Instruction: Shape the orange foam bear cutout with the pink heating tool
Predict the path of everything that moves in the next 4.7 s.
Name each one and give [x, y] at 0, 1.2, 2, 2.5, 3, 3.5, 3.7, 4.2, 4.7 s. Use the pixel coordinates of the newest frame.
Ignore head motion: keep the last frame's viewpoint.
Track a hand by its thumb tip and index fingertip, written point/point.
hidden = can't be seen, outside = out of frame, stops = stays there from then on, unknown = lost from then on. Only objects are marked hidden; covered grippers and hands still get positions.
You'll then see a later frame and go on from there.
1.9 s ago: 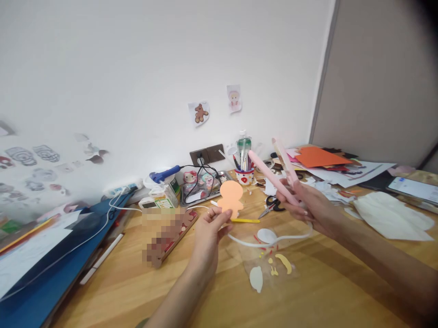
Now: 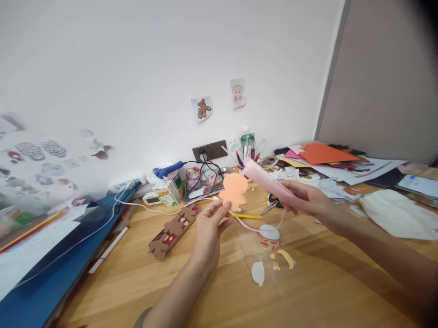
orange foam bear cutout: [234, 191] [242, 195] [245, 197] [244, 201] [249, 201] [242, 177] [246, 178] stops
pink heating tool (mini flat iron): [275, 188] [280, 185] [272, 189] [266, 200] [268, 196] [270, 164] [275, 158] [267, 171] [262, 183]
left hand: [229, 204]/[226, 202] [240, 206]/[236, 212] [241, 209]/[236, 214] [242, 210]/[238, 214] [244, 212]/[241, 213] [241, 188]/[239, 188] [245, 187]/[242, 187] [242, 187]/[239, 188] [246, 187]/[243, 190]
right hand: [286, 194]/[278, 194] [287, 187]/[287, 200] [282, 191]/[284, 205] [275, 202]/[273, 216] [275, 200]/[269, 209] [275, 165]/[267, 166] [278, 161]/[272, 157] [272, 170]/[265, 174] [268, 182]/[265, 190]

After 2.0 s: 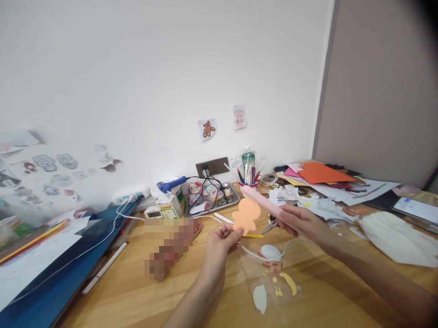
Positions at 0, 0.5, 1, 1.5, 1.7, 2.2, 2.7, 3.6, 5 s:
orange foam bear cutout: [246, 216] [245, 219] [250, 220] [243, 195] [247, 196] [245, 196] [248, 197] stops
pink heating tool (mini flat iron): [272, 209] [266, 219] [268, 215] [269, 184] [274, 178] [267, 190] [262, 202] [263, 201] [270, 191]
left hand: [242, 228]/[238, 233] [243, 229]/[239, 233] [245, 231]/[242, 232] [242, 206]/[240, 205] [246, 205]/[243, 205] [243, 205]/[240, 206] [247, 205]/[244, 208] [250, 206]/[245, 212] [246, 206]/[243, 211]
right hand: [281, 211]/[283, 224] [274, 221]/[274, 236] [274, 219]/[270, 229] [273, 186]/[266, 186] [277, 181]/[271, 177] [271, 190]/[264, 193] [268, 201]/[266, 209] [268, 202]/[268, 211] [274, 192]/[274, 202]

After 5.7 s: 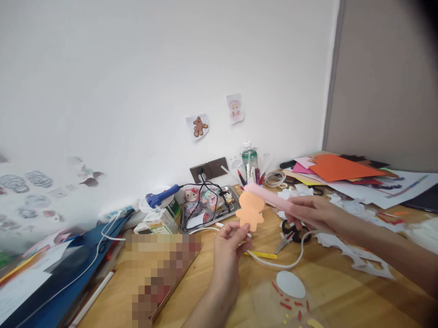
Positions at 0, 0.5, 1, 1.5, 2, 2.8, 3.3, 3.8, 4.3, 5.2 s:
orange foam bear cutout: [250, 210] [254, 215] [250, 213] [253, 212] [245, 210] [247, 211] [254, 215] [255, 215] [254, 214] [254, 220]
pink heating tool (mini flat iron): [281, 203] [278, 209] [276, 214] [284, 197] [285, 201] [273, 225] [273, 224] [273, 222] [274, 220] [277, 213]
left hand: [248, 224]/[245, 228] [251, 226]/[247, 233] [248, 226]/[244, 232] [250, 227]/[245, 232] [243, 224]/[241, 227] [245, 229]/[243, 227] [254, 234]/[251, 237] [253, 233]/[249, 236] stops
right hand: [288, 207]/[289, 221] [284, 213]/[286, 224] [285, 213]/[287, 226] [288, 199]/[293, 213] [287, 199]/[280, 215] [280, 234]/[268, 214] [280, 232]/[274, 227] [284, 235]/[274, 224] [285, 231]/[279, 222] [289, 226]/[282, 217]

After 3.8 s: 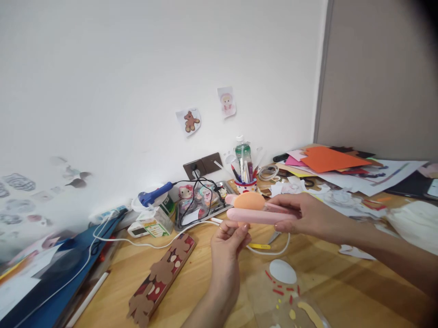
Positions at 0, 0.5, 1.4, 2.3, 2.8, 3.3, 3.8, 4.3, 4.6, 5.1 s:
orange foam bear cutout: [248, 208] [247, 207] [247, 213] [247, 213] [247, 213] [246, 209] [246, 206] [242, 204] [241, 203] [234, 201]
pink heating tool (mini flat iron): [266, 214] [266, 212] [269, 205] [267, 214] [266, 217] [266, 219] [283, 180] [279, 186] [276, 192] [281, 194]
left hand: [246, 225]/[242, 228] [245, 225]/[242, 228] [245, 225]/[240, 227] [248, 225]/[245, 221] [248, 225]/[244, 220] [247, 225]/[243, 221] [245, 223]/[240, 227] [240, 220]/[238, 222] [238, 219]/[237, 222] [236, 218]/[233, 222]
right hand: [275, 225]/[267, 216] [277, 222]/[271, 213] [280, 217]/[274, 208] [279, 226]/[271, 212] [278, 227]/[271, 217] [277, 229]/[269, 218] [290, 186]/[291, 199] [285, 191]/[282, 200] [284, 195]/[278, 208] [284, 191]/[276, 205]

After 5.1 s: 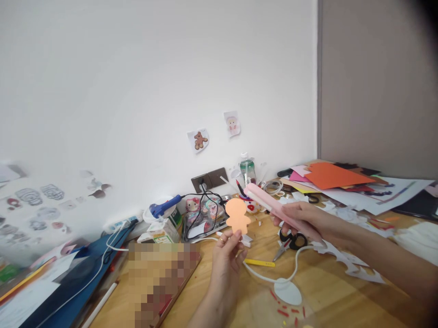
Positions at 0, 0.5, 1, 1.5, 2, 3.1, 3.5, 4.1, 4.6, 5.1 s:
orange foam bear cutout: [237, 216] [237, 216] [243, 221] [245, 222] [245, 222] [248, 222] [247, 224] [249, 222] [246, 221] [251, 223]
pink heating tool (mini flat iron): [281, 210] [281, 213] [264, 232] [265, 232] [266, 231] [275, 214] [270, 228] [271, 227] [281, 204] [271, 227]
left hand: [240, 232]/[236, 236] [241, 232]/[240, 235] [250, 237]/[246, 243] [255, 241]/[247, 244] [249, 237]/[247, 244] [247, 234]/[245, 242] [243, 233]/[240, 235] [249, 236]/[245, 241] stops
right hand: [283, 208]/[276, 221] [286, 209]/[275, 222] [266, 237]/[258, 237] [268, 239]/[265, 244] [268, 234]/[268, 244] [275, 214]/[277, 226] [272, 231]/[272, 238] [271, 229]/[275, 238] [280, 208]/[281, 221] [274, 230]/[275, 239]

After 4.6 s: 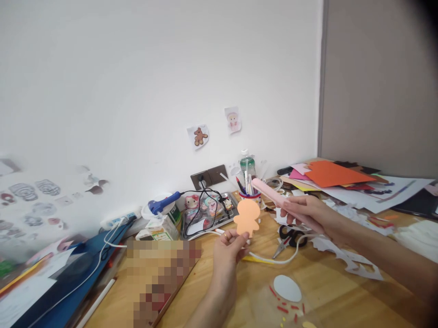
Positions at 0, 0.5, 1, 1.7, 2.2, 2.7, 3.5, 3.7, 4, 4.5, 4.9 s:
pink heating tool (mini flat iron): [283, 201] [272, 224] [284, 204] [279, 208] [270, 228] [279, 205] [270, 222] [272, 214] [281, 201] [270, 219] [279, 202]
right hand: [281, 206]/[282, 218] [275, 228]/[276, 236] [281, 207]/[280, 216] [278, 208]/[281, 220] [273, 234]/[272, 238] [279, 207]/[282, 218] [272, 227]/[273, 232] [275, 218]/[276, 226] [281, 204]/[281, 216] [274, 225]/[274, 231] [279, 204]/[280, 215]

